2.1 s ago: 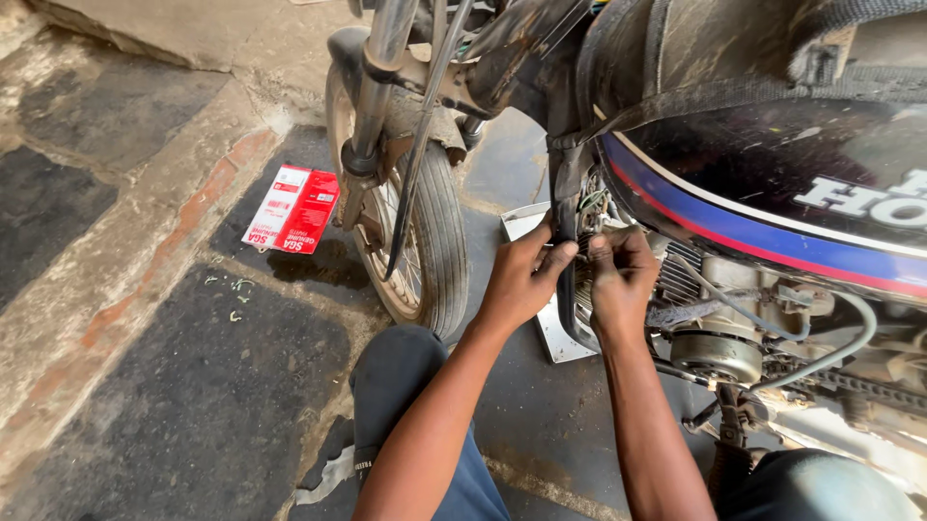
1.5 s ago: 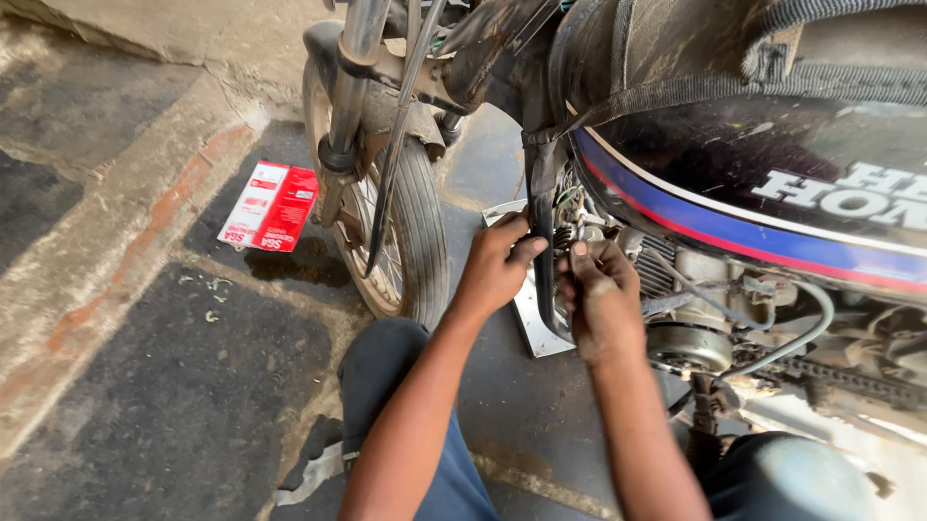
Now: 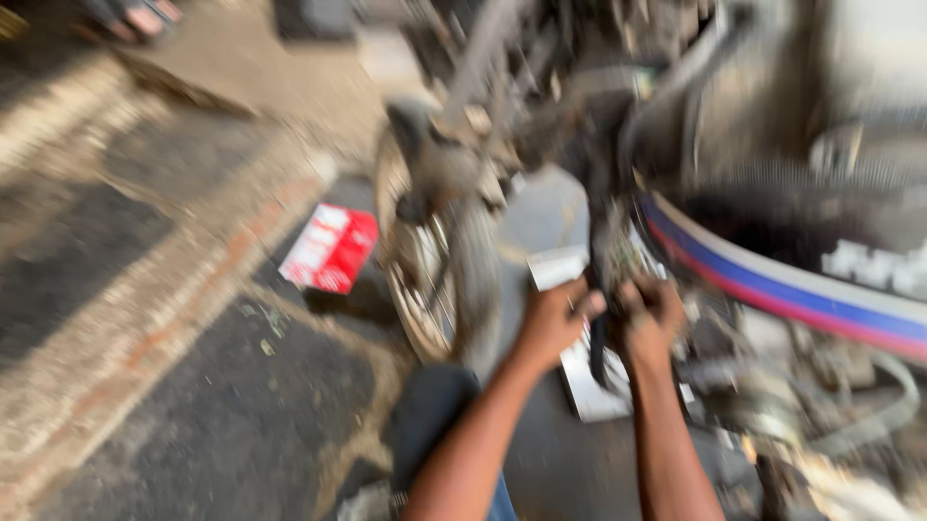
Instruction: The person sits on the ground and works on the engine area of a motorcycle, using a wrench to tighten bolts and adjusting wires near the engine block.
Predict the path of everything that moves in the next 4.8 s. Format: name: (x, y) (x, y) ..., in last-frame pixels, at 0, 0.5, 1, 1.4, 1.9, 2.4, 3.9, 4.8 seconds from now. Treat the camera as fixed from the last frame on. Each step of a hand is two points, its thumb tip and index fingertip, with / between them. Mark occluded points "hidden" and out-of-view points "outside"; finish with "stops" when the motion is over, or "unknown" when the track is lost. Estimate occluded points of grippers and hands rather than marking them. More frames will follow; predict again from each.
right hand: (625, 286)/(634, 283) (626, 276)/(634, 267) (630, 269)/(626, 263) (616, 278)/(629, 262) (626, 270)/(635, 257) (626, 273)/(630, 258) (629, 278)/(629, 262) (617, 286)/(630, 268)

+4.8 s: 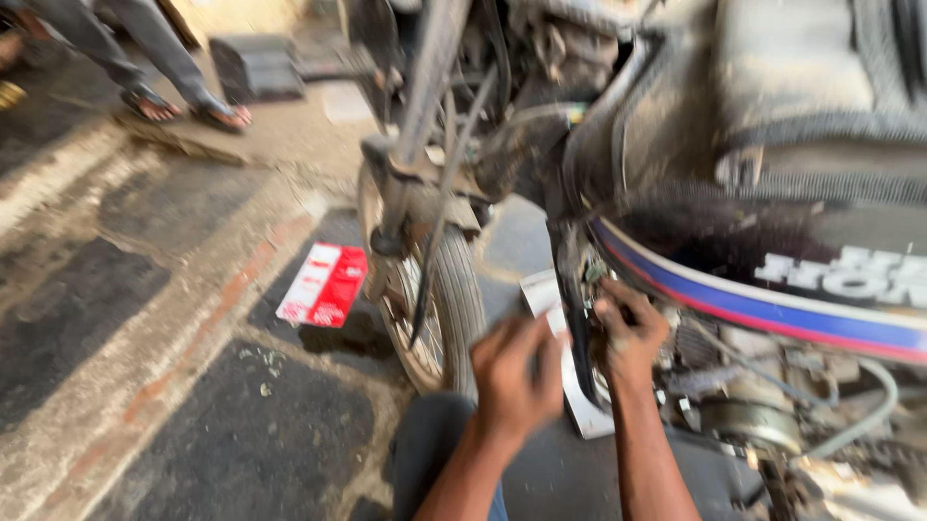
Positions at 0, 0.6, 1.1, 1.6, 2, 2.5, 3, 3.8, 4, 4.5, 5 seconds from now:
left hand: (554, 329)/(547, 306) (546, 288)/(532, 273) (551, 291)/(569, 301) (555, 288)/(573, 300) (557, 287)/(574, 294) (556, 289)/(575, 289) (557, 289)/(579, 297) (558, 289)/(565, 311) (559, 291)/(566, 314) (559, 289)/(566, 316) (560, 289)/(565, 306)
right hand: (597, 304)/(609, 284) (599, 297)/(605, 280) (598, 308)/(598, 282) (598, 309)/(611, 290) (598, 305)/(612, 298) (600, 308)/(604, 301) (602, 306)/(603, 314) (616, 326)/(602, 325) (632, 320)/(613, 348) (616, 307)/(605, 338) (612, 304)/(602, 329)

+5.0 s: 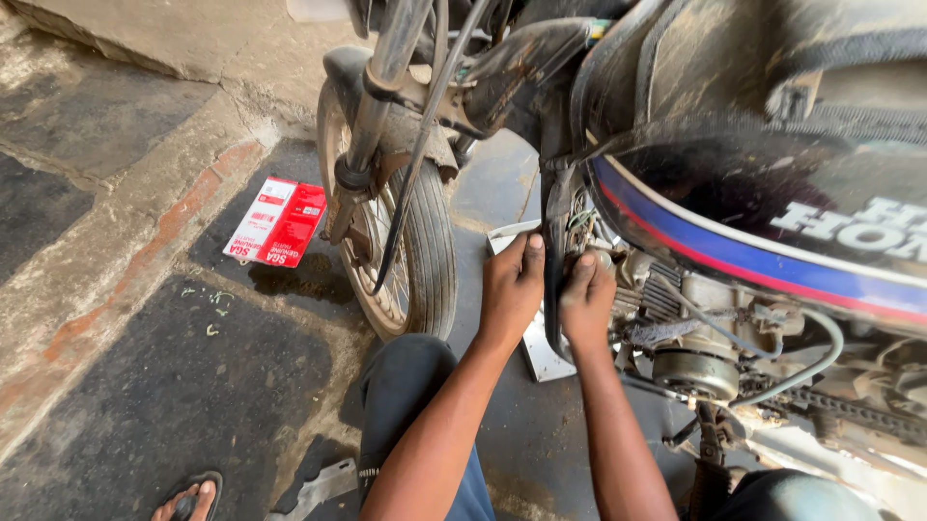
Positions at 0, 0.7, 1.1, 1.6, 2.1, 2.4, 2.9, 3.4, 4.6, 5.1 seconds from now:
left hand: (539, 235)/(541, 253) (550, 237)/(533, 266) (549, 240)/(533, 273) (551, 239)/(536, 272) (551, 240)/(534, 275) (553, 241)/(533, 276) (556, 239)/(538, 261) (557, 238)/(539, 260) (555, 240)/(551, 235) (554, 239)/(549, 238)
right hand: (586, 254)/(573, 279) (586, 258)/(568, 273) (604, 270)/(580, 298) (592, 248)/(584, 278) (588, 248)/(591, 262) (586, 246)/(582, 251) (586, 244)/(584, 264) (583, 254)/(570, 275) (585, 254)/(569, 276) (601, 259)/(575, 285)

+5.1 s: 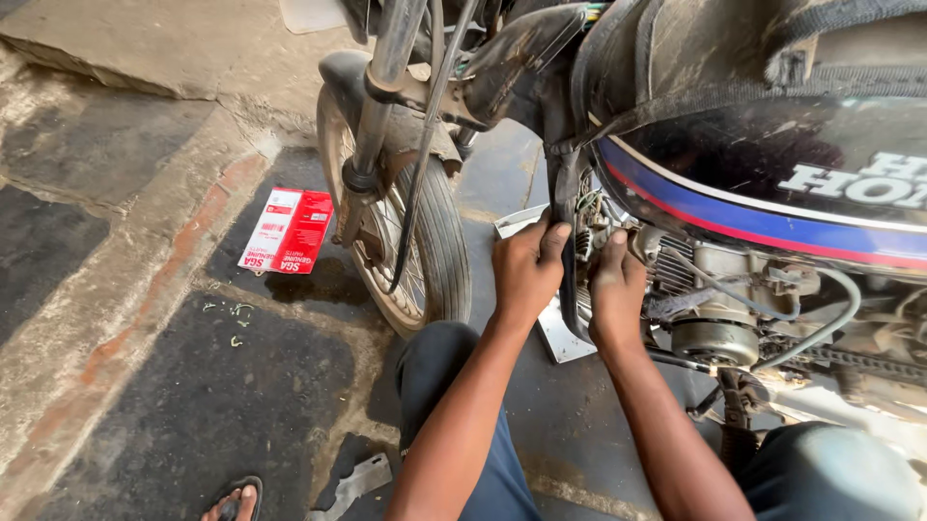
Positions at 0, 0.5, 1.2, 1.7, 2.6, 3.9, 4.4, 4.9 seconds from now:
right hand: (613, 234)/(588, 263) (603, 225)/(594, 255) (599, 225)/(600, 233) (594, 231)/(583, 245) (595, 231)/(585, 233) (604, 230)/(584, 265) (604, 229)/(578, 259) (604, 232)/(575, 258)

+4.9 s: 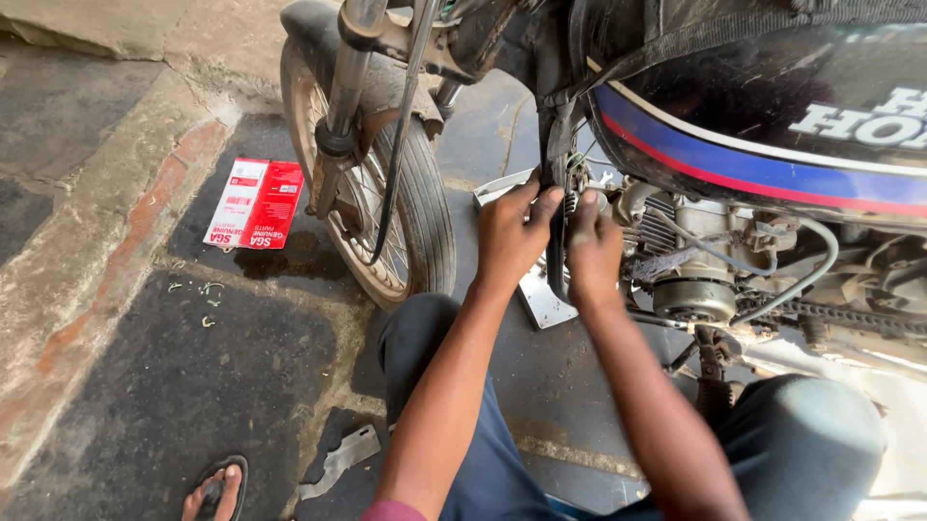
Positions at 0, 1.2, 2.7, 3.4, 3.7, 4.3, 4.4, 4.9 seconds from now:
thin green wire: (578, 162) hidden (580, 187) (585, 186) (578, 168) stops
left hand: (563, 190)/(549, 182) (603, 185)/(596, 174) (581, 217)/(561, 208) (581, 205)/(561, 203) (558, 193)/(546, 198) (555, 193)/(546, 196) (552, 189)/(544, 192) (548, 188)/(541, 186)
right hand: (591, 192)/(561, 220) (600, 148)/(599, 133) (602, 192)/(606, 174) (601, 183)/(607, 173) (608, 121)/(598, 123) (595, 117)/(591, 116) (592, 118)/(592, 121) (595, 123)/(591, 131)

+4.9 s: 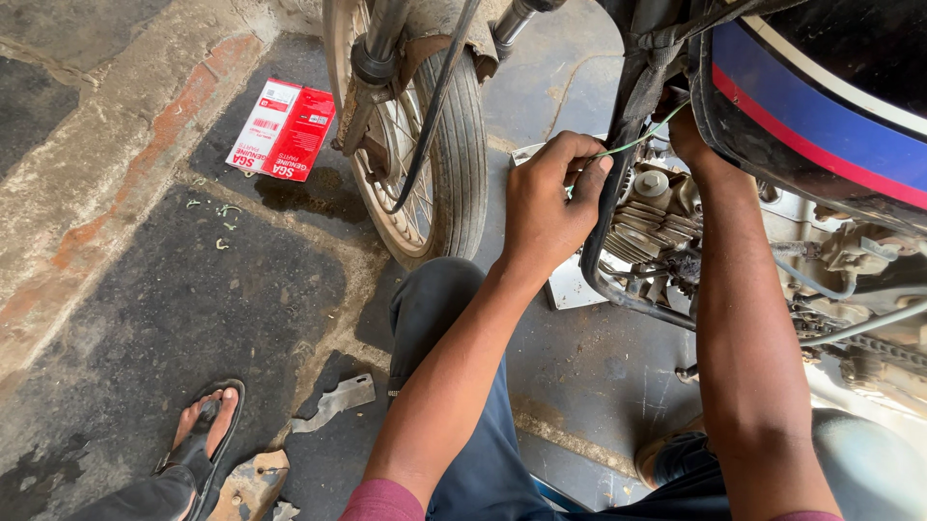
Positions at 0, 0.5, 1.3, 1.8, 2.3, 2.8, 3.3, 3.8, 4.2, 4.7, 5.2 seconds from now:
thin green wire: (646, 136) (646, 133) (654, 143) (648, 147) (666, 136) (668, 119) (668, 117) (667, 118) (655, 126) hidden hidden
left hand: (606, 159)/(599, 155) (605, 161)/(600, 155) (605, 183)/(610, 162) (630, 188)/(633, 165) (620, 172)/(621, 150) (597, 160)/(600, 141) (597, 162)/(596, 119) (597, 160)/(606, 114) (611, 164)/(609, 115) (602, 168)/(604, 119) (619, 170)/(608, 117)
right hand: (669, 92)/(661, 102) (676, 88)/(672, 90) (673, 104)/(663, 95) (648, 211)/(646, 189) (685, 148)/(680, 134) (682, 94)/(668, 92) (671, 98)/(663, 98) (665, 106)/(665, 88) (665, 110)/(668, 88) (645, 110)/(655, 91) (657, 143)/(661, 86)

